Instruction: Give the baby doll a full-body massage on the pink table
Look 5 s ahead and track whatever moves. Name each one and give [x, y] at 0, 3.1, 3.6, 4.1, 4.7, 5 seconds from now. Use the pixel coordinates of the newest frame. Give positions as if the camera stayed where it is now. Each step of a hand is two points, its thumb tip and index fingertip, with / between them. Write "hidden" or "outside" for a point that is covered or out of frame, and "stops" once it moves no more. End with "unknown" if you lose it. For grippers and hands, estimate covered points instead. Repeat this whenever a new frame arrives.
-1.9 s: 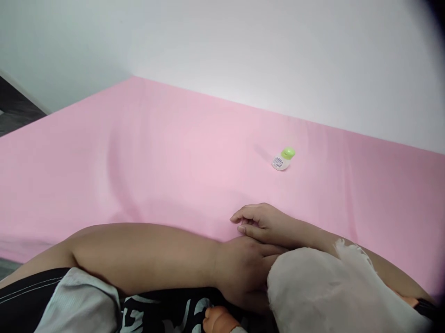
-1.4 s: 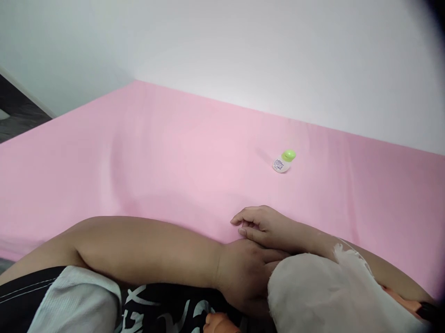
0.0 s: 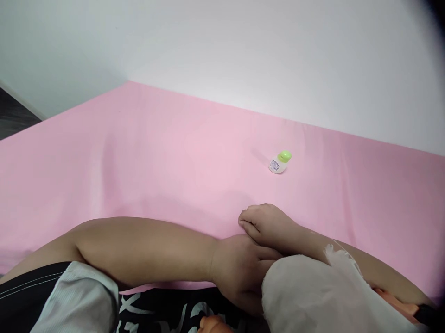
baby doll with white cloth body: [327, 296] [277, 195] [252, 191] [244, 178] [242, 177] [238, 179]
left hand: [277, 320]/[286, 284] [262, 214]/[270, 190] [245, 183]/[242, 174] [238, 172]/[226, 180] [247, 218]/[238, 208] [243, 243]/[253, 235]

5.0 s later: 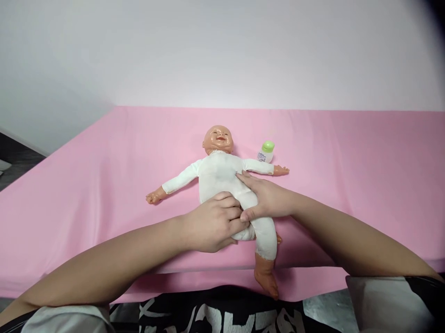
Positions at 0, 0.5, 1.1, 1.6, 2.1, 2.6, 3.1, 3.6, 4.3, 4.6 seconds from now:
baby doll with white cloth body: [224, 179] [219, 178] [223, 180] [225, 187] [226, 187] [226, 192] stops
left hand: [238, 238]/[247, 230] [229, 248]/[238, 248] [224, 185]/[220, 166] [218, 161]/[216, 156] [225, 130]/[223, 128] [223, 142]/[219, 133] [217, 143]/[217, 132] [220, 140]/[218, 133] [222, 143]/[219, 133] [217, 140]/[217, 132]
right hand: [239, 219]/[236, 173] [248, 214]/[234, 173] [227, 218]/[226, 185] [241, 166]/[239, 160] [229, 132]/[229, 127] [224, 141]/[230, 134] [231, 145]/[231, 132] [226, 139]/[230, 134] [225, 141]/[230, 133] [230, 137]/[229, 132]

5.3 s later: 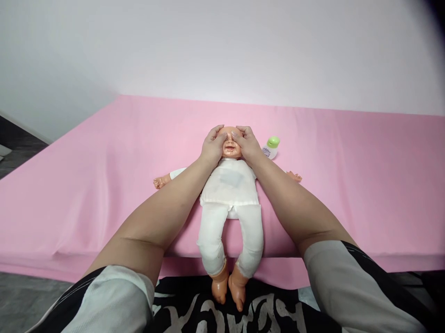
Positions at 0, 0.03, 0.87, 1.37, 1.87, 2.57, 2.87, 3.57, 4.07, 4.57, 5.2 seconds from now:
left hand: [226, 135]/[224, 126] [225, 134]/[223, 126] [228, 138]/[223, 127] [222, 139]/[221, 125] [227, 136]/[224, 127] [228, 139]/[224, 127] [226, 136]/[225, 127] [216, 134]/[217, 134] [221, 137]/[219, 139] [231, 148]/[222, 136] [218, 139]/[218, 133]
right hand: [231, 132]/[235, 127] [232, 131]/[235, 127] [227, 136]/[233, 127] [237, 139]/[236, 125] [230, 133]/[235, 127] [231, 138]/[235, 127] [232, 133]/[236, 128] [242, 137]/[241, 136] [242, 137]/[244, 142] [227, 148]/[240, 130] [241, 137]/[237, 131]

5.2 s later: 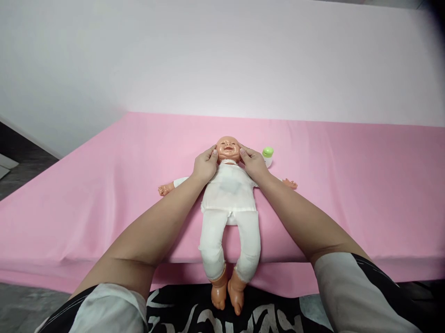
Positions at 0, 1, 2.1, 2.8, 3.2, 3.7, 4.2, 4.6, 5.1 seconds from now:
left hand: [217, 150]/[218, 145] [218, 150]/[219, 146] [219, 151]/[219, 146] [221, 154]/[217, 145] [224, 153]/[220, 146] [225, 157]/[217, 145] [222, 151]/[220, 146] [227, 158]/[219, 146] [218, 151]/[219, 147]

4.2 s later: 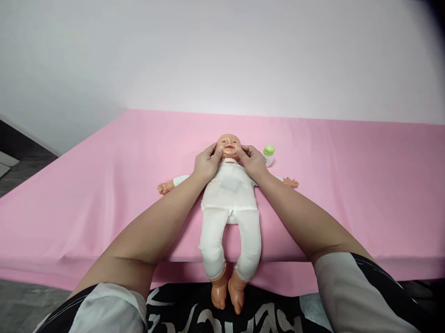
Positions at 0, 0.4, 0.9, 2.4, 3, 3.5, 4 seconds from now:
right hand: [235, 149]/[238, 150] [228, 157]/[239, 150] unknown

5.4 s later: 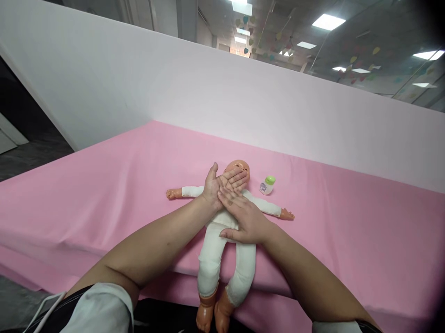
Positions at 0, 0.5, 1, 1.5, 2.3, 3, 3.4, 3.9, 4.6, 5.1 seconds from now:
left hand: [216, 163]/[240, 167] [216, 161]/[240, 167] [219, 164]/[244, 170] [215, 160]/[236, 166] [216, 159]/[237, 165] [223, 163]/[244, 169] [214, 158]/[235, 163] [223, 163]/[244, 169] [230, 191]/[232, 187] [229, 192]/[232, 189]
right hand: [217, 238]/[216, 193] [222, 214]/[226, 183] [216, 238]/[220, 191] [224, 216]/[223, 188] [221, 217]/[223, 187] [221, 220]/[226, 184] [221, 233]/[217, 193] [222, 215]/[226, 183] [240, 230]/[229, 206] [233, 224]/[230, 196]

